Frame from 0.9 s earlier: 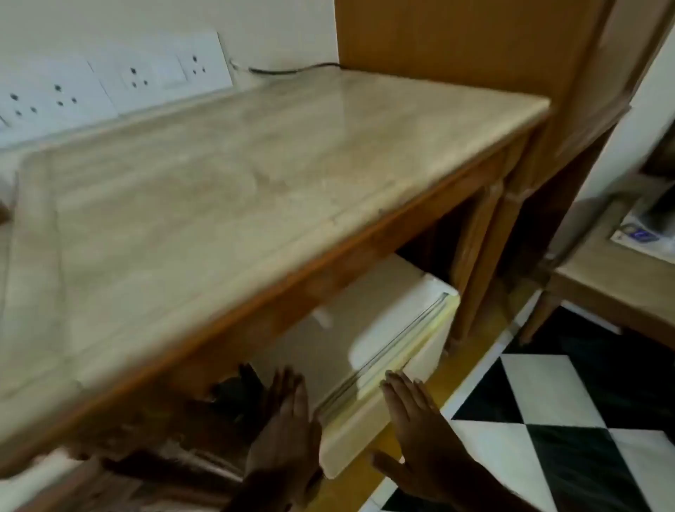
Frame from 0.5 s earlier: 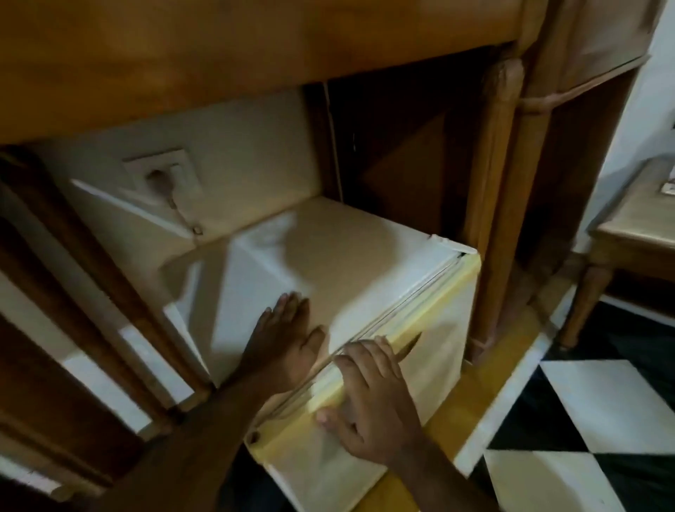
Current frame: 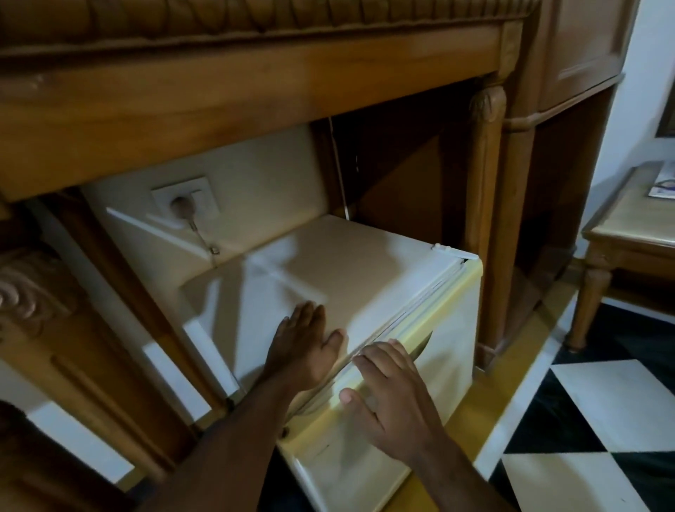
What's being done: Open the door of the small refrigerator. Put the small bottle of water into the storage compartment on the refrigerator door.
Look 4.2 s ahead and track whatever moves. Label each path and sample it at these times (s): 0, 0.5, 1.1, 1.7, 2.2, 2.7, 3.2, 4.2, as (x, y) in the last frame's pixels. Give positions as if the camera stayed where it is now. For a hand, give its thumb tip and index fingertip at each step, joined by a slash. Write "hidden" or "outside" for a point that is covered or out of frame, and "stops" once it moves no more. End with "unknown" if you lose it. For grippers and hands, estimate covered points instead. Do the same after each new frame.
small refrigerator door: (395, 385) (534, 439) (663, 441) (620, 424) stops
small water bottle with pink cap: hidden (475, 443) (475, 443) (517, 403) (482, 380) stops
small water bottle with pink cap: hidden (341, 371) (341, 371) (341, 371) (341, 371) (361, 379) (385, 388) (515, 405)
right hand: (342, 384)/(353, 365) (544, 461)/(556, 440) (657, 414)/outside (539, 417)/(556, 426) (473, 359)/(494, 355) (334, 378)/(337, 357) (412, 413)/(401, 408) (514, 377)/(516, 367)

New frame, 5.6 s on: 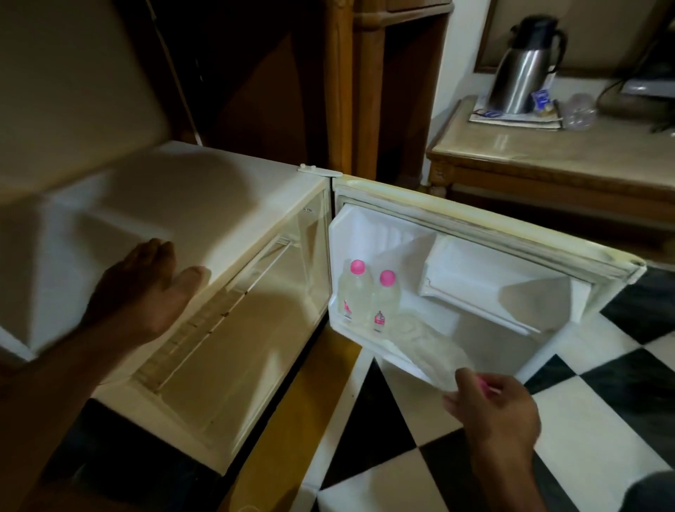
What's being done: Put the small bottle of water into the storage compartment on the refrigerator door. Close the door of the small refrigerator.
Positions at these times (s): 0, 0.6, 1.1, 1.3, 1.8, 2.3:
small refrigerator door: (469, 287) (469, 287) (469, 287) (469, 287) (468, 299) (319, 323)
small water bottle with pink cap: (435, 354) (407, 321) (411, 315) (411, 315) (411, 315) hidden
right hand: (458, 374)/(468, 379) (408, 282)/(412, 315) (394, 305)/(413, 300) (407, 230)/(417, 228) (422, 205)/(436, 201) (342, 234)/(343, 245)

